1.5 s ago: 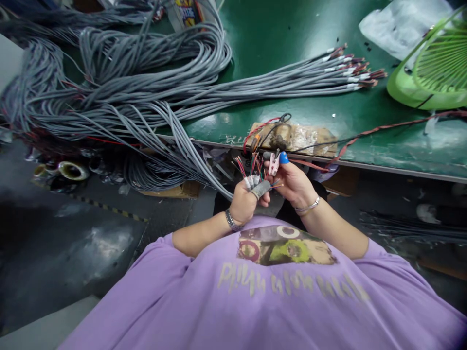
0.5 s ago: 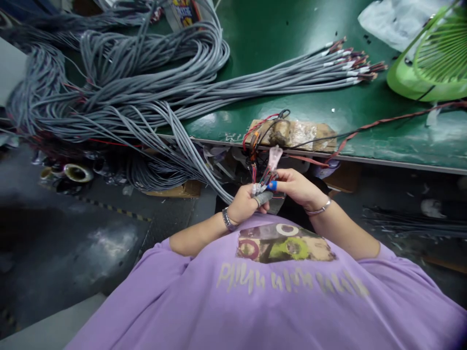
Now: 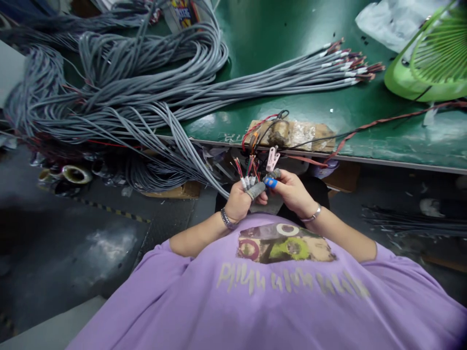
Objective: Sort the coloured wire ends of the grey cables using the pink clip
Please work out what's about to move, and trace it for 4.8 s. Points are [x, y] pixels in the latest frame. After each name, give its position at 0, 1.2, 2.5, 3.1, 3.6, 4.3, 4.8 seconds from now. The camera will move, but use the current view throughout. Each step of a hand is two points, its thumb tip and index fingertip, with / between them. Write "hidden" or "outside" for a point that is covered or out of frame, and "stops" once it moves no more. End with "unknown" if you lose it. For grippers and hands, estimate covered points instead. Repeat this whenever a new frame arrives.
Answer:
bunch of grey cables with coloured wire ends: [249, 182] [243, 179] [248, 175] [253, 173] [252, 176] [249, 180] [249, 182]
right hand: [265, 180]/[269, 183] [264, 179]/[264, 178] [277, 154]/[273, 165] [285, 140]/[269, 157] [283, 140]/[268, 157] [265, 179]/[267, 178] [264, 176]/[268, 178]

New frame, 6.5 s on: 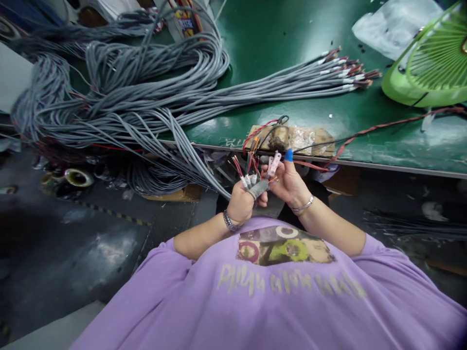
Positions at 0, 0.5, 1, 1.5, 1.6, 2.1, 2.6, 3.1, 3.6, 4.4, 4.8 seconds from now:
bunch of grey cables with coloured wire ends: [249, 181] [246, 187] [246, 182] [251, 177] [251, 177] [252, 179] [251, 187] [253, 190] [249, 188] [251, 180] [253, 180]
left hand: [271, 181]/[262, 189] [266, 189]/[260, 196] [266, 186]/[260, 193] [271, 182]/[265, 188] [270, 182]/[266, 188] [272, 183]/[266, 190] [269, 191]/[261, 198] [273, 194]/[264, 200] [269, 189]/[261, 196] [273, 181]/[265, 188] [274, 183]/[265, 189]
right hand: [289, 145]/[271, 162] [271, 187]/[267, 188] [284, 155]/[270, 171] [286, 147]/[266, 164] [285, 146]/[267, 161] [287, 146]/[266, 163] [275, 184]/[271, 185] [273, 182]/[271, 187] [264, 186]/[269, 188] [283, 147]/[268, 164] [286, 146]/[268, 161]

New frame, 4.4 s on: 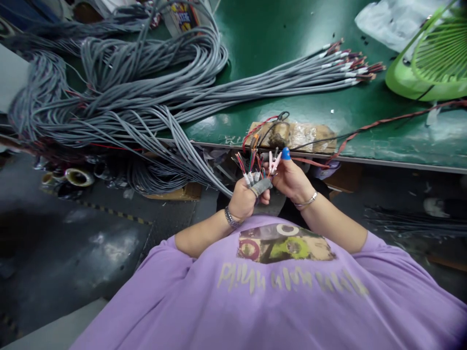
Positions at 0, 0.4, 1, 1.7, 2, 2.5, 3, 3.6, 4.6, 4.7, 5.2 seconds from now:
bunch of grey cables with coloured wire ends: [252, 178] [254, 178] [247, 182] [253, 180] [252, 181] [243, 182] [247, 183] [249, 185] [251, 177] stops
left hand: [274, 179]/[266, 186] [275, 181]/[266, 187] [266, 179]/[260, 187] [269, 179]/[265, 185] [268, 181]/[265, 188] [262, 182]/[257, 189] [266, 186]/[259, 189] [268, 188]/[260, 192] [273, 178]/[264, 183] stops
right hand: [284, 144]/[268, 161] [287, 143]/[269, 158] [278, 155]/[273, 164] [283, 143]/[270, 158] [291, 144]/[269, 161] [272, 187]/[266, 183] [267, 188]/[263, 182] [265, 181]/[270, 187] [285, 149]/[273, 166] [285, 145]/[269, 164] [291, 143]/[270, 161]

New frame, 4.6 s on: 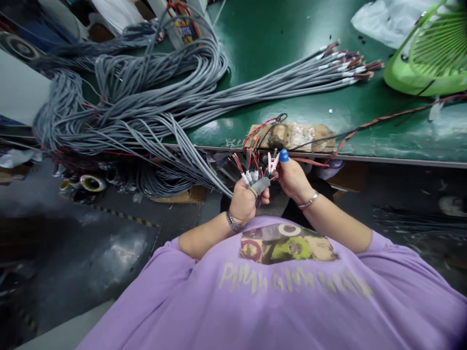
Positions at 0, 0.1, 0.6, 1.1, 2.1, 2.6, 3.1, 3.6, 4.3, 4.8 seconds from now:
bunch of grey cables with coloured wire ends: [250, 177] [250, 177] [250, 178] [247, 184] [252, 185] [246, 184] [251, 185] [248, 196] [254, 202] [243, 193]
left hand: [272, 177]/[264, 183] [271, 177]/[264, 183] [272, 177]/[264, 184] [266, 185]/[259, 190] [272, 189]/[262, 193] [265, 187]/[258, 192] [267, 185]/[267, 188] [265, 196]/[268, 197] [276, 211]/[264, 209] [263, 193]/[257, 199]
right hand: [283, 149]/[273, 166] [283, 145]/[269, 164] [289, 143]/[270, 162] [287, 152]/[279, 171] [270, 182]/[277, 183] [278, 176]/[279, 178] [276, 180]/[277, 179] [269, 192]/[272, 189] [262, 204]/[268, 198] [263, 200]/[268, 197]

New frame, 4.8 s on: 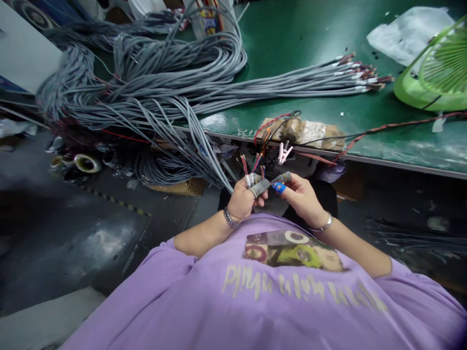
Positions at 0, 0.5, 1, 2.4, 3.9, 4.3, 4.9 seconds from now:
bunch of grey cables with coloured wire ends: [252, 179] [256, 184] [256, 184] [253, 173] [265, 169] [261, 171] [260, 168]
left hand: [271, 180]/[263, 188] [277, 187]/[268, 195] [275, 187]/[267, 194] [271, 174]/[263, 183] [282, 172]/[275, 178] [280, 174]/[272, 182] [279, 171]/[272, 178]
right hand: [272, 186]/[275, 186] [270, 181]/[273, 182] [271, 181]/[275, 183] [269, 171]/[271, 174] [299, 136]/[278, 153] [290, 141]/[279, 153] [295, 135]/[278, 153]

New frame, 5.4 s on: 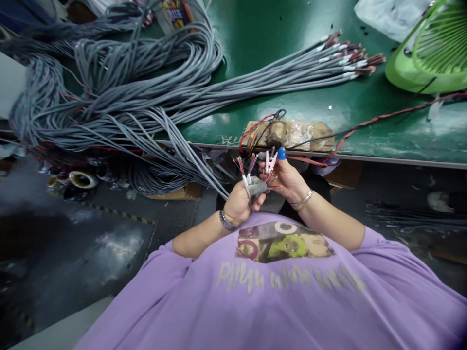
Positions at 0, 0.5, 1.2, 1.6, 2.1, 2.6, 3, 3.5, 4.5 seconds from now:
right hand: [277, 142]/[265, 158] [286, 141]/[264, 160] [279, 143]/[264, 162] [275, 143]/[265, 158] [279, 142]/[265, 160] [271, 153]/[266, 160] [270, 154]/[267, 163] [277, 141]/[265, 159] [275, 148]/[267, 158]

